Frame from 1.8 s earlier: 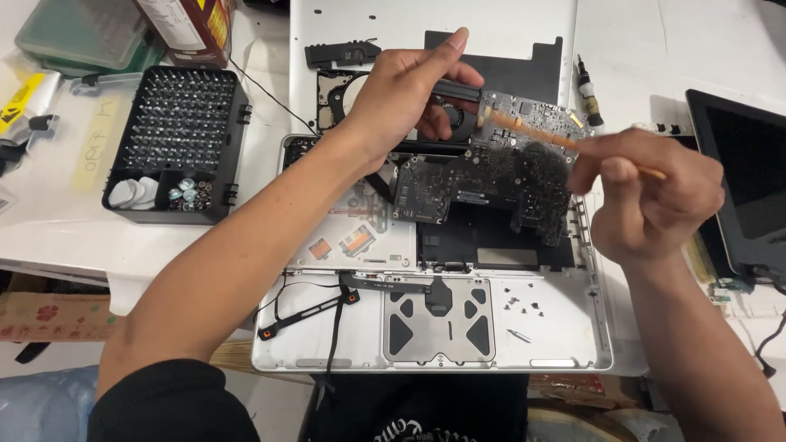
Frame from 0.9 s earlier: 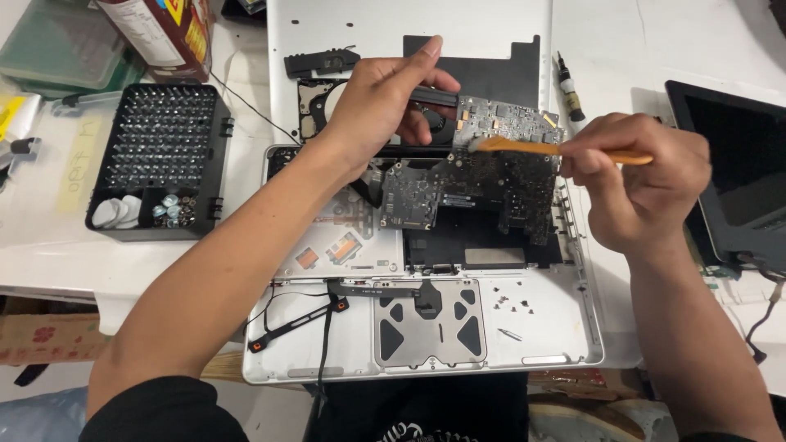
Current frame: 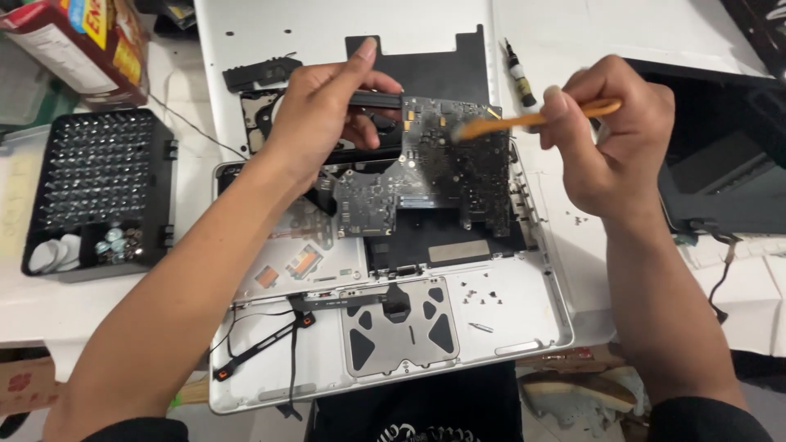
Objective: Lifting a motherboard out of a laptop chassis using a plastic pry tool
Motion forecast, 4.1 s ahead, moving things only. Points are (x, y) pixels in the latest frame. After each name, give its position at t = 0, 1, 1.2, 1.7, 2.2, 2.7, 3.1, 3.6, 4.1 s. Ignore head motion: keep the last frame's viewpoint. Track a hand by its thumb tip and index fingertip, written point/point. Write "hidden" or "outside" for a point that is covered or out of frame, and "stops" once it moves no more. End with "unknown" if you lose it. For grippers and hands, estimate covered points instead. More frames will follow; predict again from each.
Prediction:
black laptop motherboard: (436, 163) (428, 180) (428, 179) (439, 178) (450, 147) (456, 149) (469, 138) (497, 92) (466, 101)
orange-handled brush: (534, 119) (564, 99) (558, 97) (616, 81) (752, 19) (587, 33) (613, 18) (654, 12) (606, 10)
left hand: (372, 49)/(400, 94) (405, 101)/(397, 116) (418, 116)/(404, 126) (431, 123)/(382, 153) (420, 88)/(392, 120) (431, 96)/(406, 114) (434, 93)/(413, 118) (424, 128)/(406, 68) (408, 149)/(402, 151)
right hand: (554, 90)/(560, 116) (587, 63)/(588, 94) (579, 60)/(582, 91) (675, 36)/(649, 73) (733, 72)/(685, 63) (553, 91)/(594, 63) (555, 76)/(627, 48) (606, 33)/(661, 36) (560, 49)/(607, 39)

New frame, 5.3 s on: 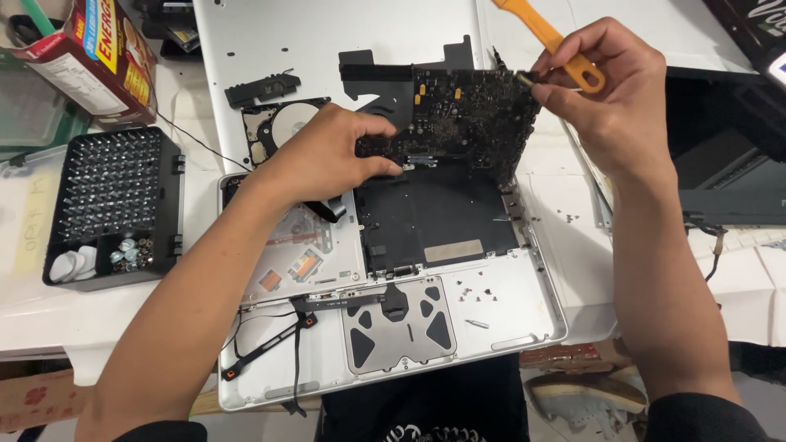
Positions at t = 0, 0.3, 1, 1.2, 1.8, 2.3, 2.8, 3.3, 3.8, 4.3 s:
orange-handled brush: (547, 37) (568, 30) (447, 150) (448, 156) (506, 144) (544, 121) (591, 103) (569, 138) (537, 161) (614, 83)
right hand: (533, 87)/(558, 64) (544, 72)/(571, 45) (447, 171)/(439, 175) (433, 186)/(443, 183) (505, 150)/(505, 164) (543, 118)/(547, 134) (598, 98)/(594, 116) (564, 111)/(580, 161) (522, 169)/(526, 167) (605, 63)/(616, 63)

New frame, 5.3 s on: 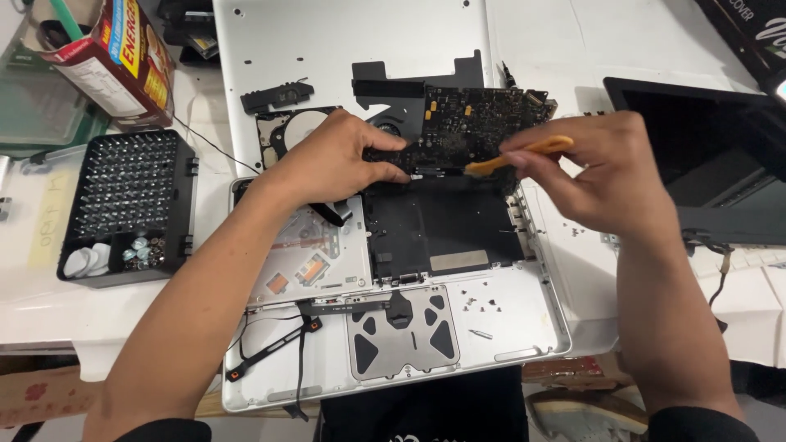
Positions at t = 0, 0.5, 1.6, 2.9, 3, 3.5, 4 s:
orange-handled brush: (518, 156) (496, 157) (506, 135) (514, 129) (500, 148) (531, 112) (473, 157)
right hand: (509, 158)/(505, 153) (497, 155)/(491, 152) (516, 130)/(505, 124) (526, 122)/(514, 118) (511, 139)/(499, 138) (547, 109)/(534, 104) (466, 185)/(480, 198)

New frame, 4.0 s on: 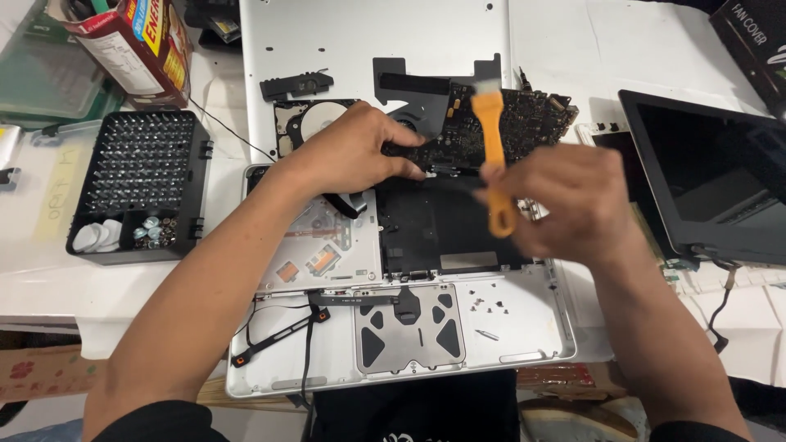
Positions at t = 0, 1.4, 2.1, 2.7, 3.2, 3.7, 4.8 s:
orange-handled brush: (495, 157) (522, 156) (488, 198) (505, 210) (561, 141) (511, 209) (591, 139)
right hand: (486, 185)/(499, 199) (520, 159)/(532, 180) (490, 211)/(493, 222) (501, 217)/(513, 235) (552, 140)/(564, 140) (500, 206)/(521, 229) (584, 134)/(594, 143)

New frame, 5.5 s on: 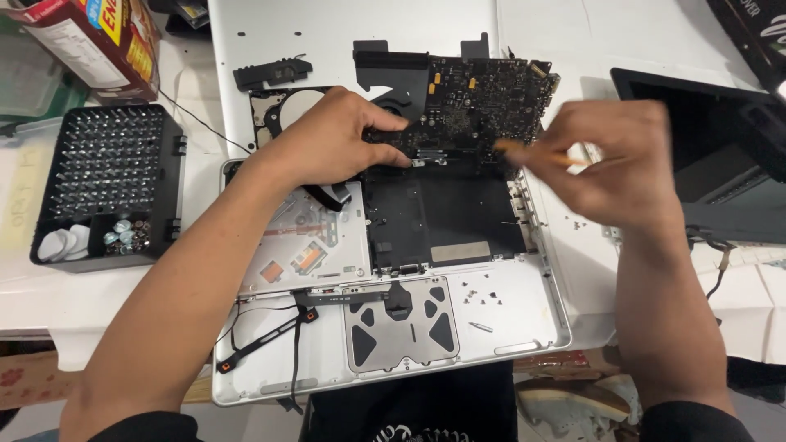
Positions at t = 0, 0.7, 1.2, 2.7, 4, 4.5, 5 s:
orange-handled brush: (543, 155) (592, 120) (586, 135) (630, 64) (530, 95) (538, 77) (551, 83)
right hand: (505, 152)/(534, 173) (557, 120)/(587, 121) (551, 142)/(580, 149) (628, 42)/(627, 66) (529, 82)/(518, 87) (546, 72)/(529, 69) (557, 75)/(541, 74)

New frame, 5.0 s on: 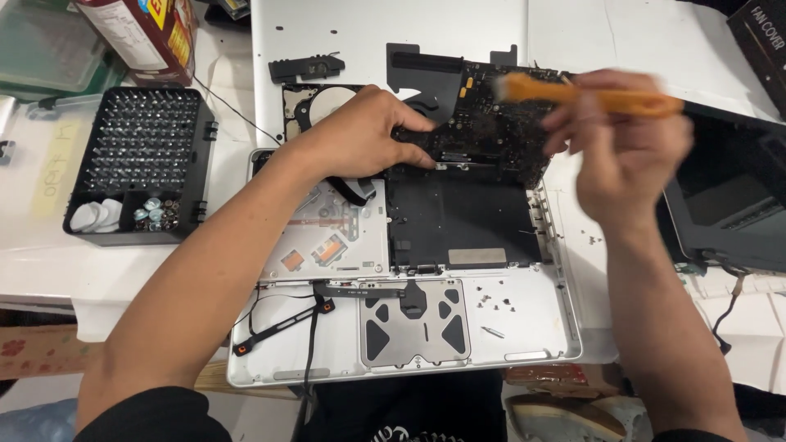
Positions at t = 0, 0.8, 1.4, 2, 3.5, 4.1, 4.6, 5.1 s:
black laptop motherboard: (491, 117) (506, 35) (554, 53) (570, 85) (453, 59) (431, 43) stops
orange-handled brush: (585, 96) (670, 46) (620, 125) (690, 104) (538, 144) (592, 114) (609, 118) (551, 133)
left hand: (430, 162)/(435, 135) (446, 99)/(435, 66) (470, 129)/(468, 120) (404, 122)/(457, 105) (438, 75)/(422, 90) (418, 38)/(383, 63) (409, 29)/(374, 59) (414, 38)/(363, 69)
right hand: (591, 89)/(576, 87) (661, 60)/(653, 54) (593, 93)/(582, 122) (648, 73)/(648, 73) (520, 144)/(513, 143) (580, 100)/(569, 102) (607, 103)/(591, 122) (543, 132)/(525, 126)

